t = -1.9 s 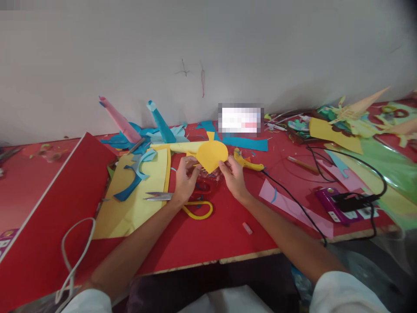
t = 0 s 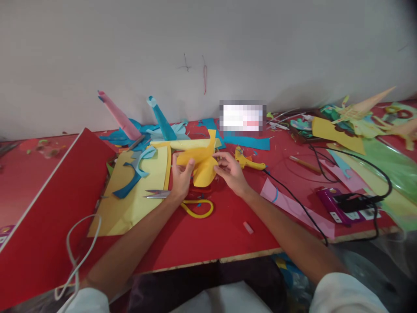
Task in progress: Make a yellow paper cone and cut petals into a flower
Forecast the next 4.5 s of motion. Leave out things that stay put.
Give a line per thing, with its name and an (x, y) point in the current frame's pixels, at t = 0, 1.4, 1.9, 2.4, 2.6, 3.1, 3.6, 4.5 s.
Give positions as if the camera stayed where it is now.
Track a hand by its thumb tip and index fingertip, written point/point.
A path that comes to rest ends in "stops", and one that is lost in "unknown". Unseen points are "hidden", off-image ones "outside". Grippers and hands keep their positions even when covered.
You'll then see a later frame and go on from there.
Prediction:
folded yellow paper petal cutout: (199, 165) (207, 164) (219, 161) (224, 161) (222, 158) (213, 152) (217, 153) (214, 172)
left hand: (196, 160)/(189, 153) (201, 160)/(194, 155) (212, 171)/(209, 158) (221, 184)/(211, 151) (222, 187)/(211, 151) (196, 158)/(189, 152) (197, 164)/(210, 165) (199, 165)/(200, 164)
right hand: (213, 165)/(213, 157) (207, 172)/(209, 172) (212, 165)/(215, 163) (221, 162)/(219, 172) (212, 168)/(213, 171) (227, 154)/(228, 160) (224, 155)/(223, 157) (224, 155)/(216, 159)

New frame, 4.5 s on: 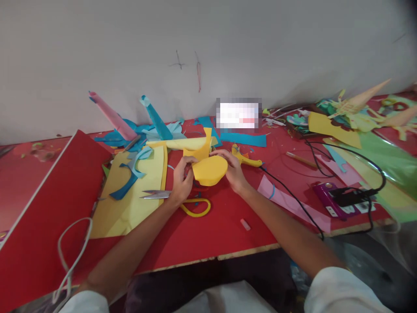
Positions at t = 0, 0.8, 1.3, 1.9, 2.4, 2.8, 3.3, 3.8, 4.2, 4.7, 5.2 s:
folded yellow paper petal cutout: (210, 170) (206, 170) (206, 159) (208, 156) (207, 157) (200, 158) (205, 163) (199, 171) (204, 163) (202, 157) (180, 146)
left hand: (195, 164)/(196, 163) (197, 161)/(199, 160) (200, 162)/(197, 170) (203, 164)/(198, 167) (205, 165)/(203, 169) (206, 165)/(197, 174) (212, 171)/(203, 177) (198, 161)/(196, 163) (207, 166)/(199, 165) (207, 167)/(200, 177) (189, 152)/(186, 167)
right hand: (220, 153)/(212, 158) (208, 163)/(208, 161) (212, 158)/(215, 149) (209, 160)/(209, 159) (213, 157)/(212, 161) (208, 163)/(213, 168) (217, 156)/(223, 167) (205, 166)/(211, 176) (215, 158)/(218, 171) (216, 157)/(216, 168) (190, 202)/(190, 189)

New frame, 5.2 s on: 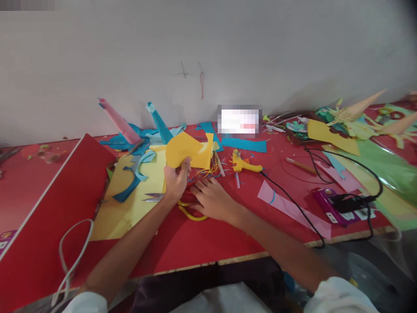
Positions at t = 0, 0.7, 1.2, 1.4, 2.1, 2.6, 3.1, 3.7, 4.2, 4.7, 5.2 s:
folded yellow paper petal cutout: (183, 150) (128, 83) (187, 111) (184, 110) (192, 114) (198, 119) (199, 122) (198, 122) (198, 124) (196, 126) (197, 127)
scissors with yellow and red handles: (184, 203) (197, 161) (217, 165) (217, 165) (214, 169) stops
left hand: (192, 155)/(188, 170) (160, 107)/(160, 124) (197, 128)/(191, 145) (193, 127)/(185, 142) (193, 132)/(186, 148) (195, 136)/(187, 150) (195, 139)/(189, 153) (199, 139)/(194, 155) (202, 136)/(194, 151) (197, 134)/(188, 144) (199, 135)/(191, 143)
right hand: (190, 205)/(191, 192) (201, 172)/(202, 167) (223, 167)/(211, 181) (227, 169)/(207, 184) (207, 180)/(203, 179) (208, 180)/(208, 177) (206, 178)/(211, 178) (214, 179)/(211, 181) (216, 180)/(213, 184) stops

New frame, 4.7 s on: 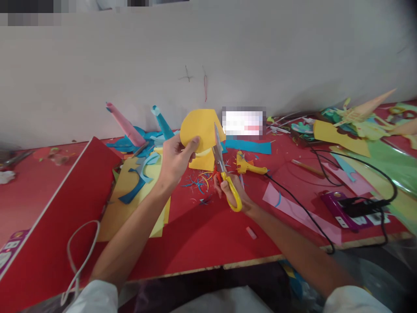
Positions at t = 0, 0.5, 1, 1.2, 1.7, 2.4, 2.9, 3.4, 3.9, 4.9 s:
folded yellow paper petal cutout: (201, 130) (202, 131) (204, 132) (204, 133) (198, 138) (200, 140) (203, 144) (208, 148) (210, 149) (206, 152)
scissors with yellow and red handles: (222, 171) (223, 171) (224, 172) (224, 172) (221, 171) (221, 169) (223, 171) (224, 172) (223, 172) (231, 168)
left hand: (202, 137)/(194, 147) (204, 138)/(196, 146) (208, 140)/(201, 148) (209, 141)/(202, 149) (201, 138)/(194, 140) (204, 143)/(197, 145) (207, 146)/(198, 147) (210, 148)/(202, 152) (214, 149)/(206, 154) (207, 155)/(202, 154)
right hand: (222, 181)/(217, 187) (224, 180)/(218, 189) (227, 178)/(219, 189) (227, 176)/(218, 188) (223, 177)/(218, 191) (226, 176)/(216, 189) (225, 174)/(217, 187) (226, 173)/(217, 186) (225, 173)/(217, 187) (227, 170)/(218, 179)

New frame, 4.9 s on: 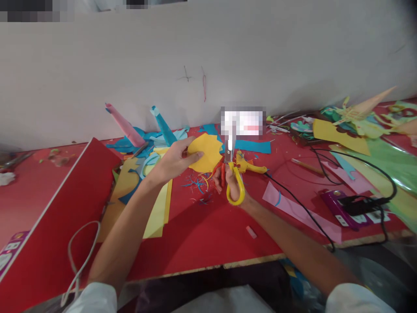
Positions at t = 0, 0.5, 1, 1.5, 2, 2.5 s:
folded yellow paper petal cutout: (205, 152) (213, 163) (209, 146) (182, 125) (180, 118) (192, 122)
scissors with yellow and red handles: (231, 168) (239, 164) (242, 162) (217, 171) (217, 171) (216, 176)
left hand: (206, 155)/(201, 154) (219, 165)/(213, 153) (222, 154)/(214, 160) (199, 136)/(189, 143) (196, 134)/(187, 140) (200, 142)/(192, 149)
right hand: (227, 170)/(218, 179) (216, 168)/(225, 170) (227, 162)/(230, 171) (218, 180)/(211, 186) (216, 179)/(214, 187) (215, 184)/(207, 187)

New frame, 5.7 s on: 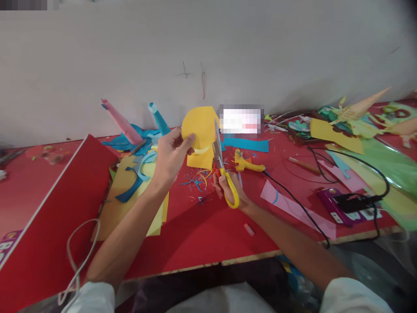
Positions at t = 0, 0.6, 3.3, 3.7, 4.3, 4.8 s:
folded yellow paper petal cutout: (199, 127) (201, 129) (201, 144) (202, 145) (205, 145) (207, 145)
left hand: (198, 135)/(192, 141) (199, 139)/(196, 144) (200, 142)/(194, 136) (200, 142)/(193, 138) (207, 141)/(194, 141) (206, 141)/(195, 144)

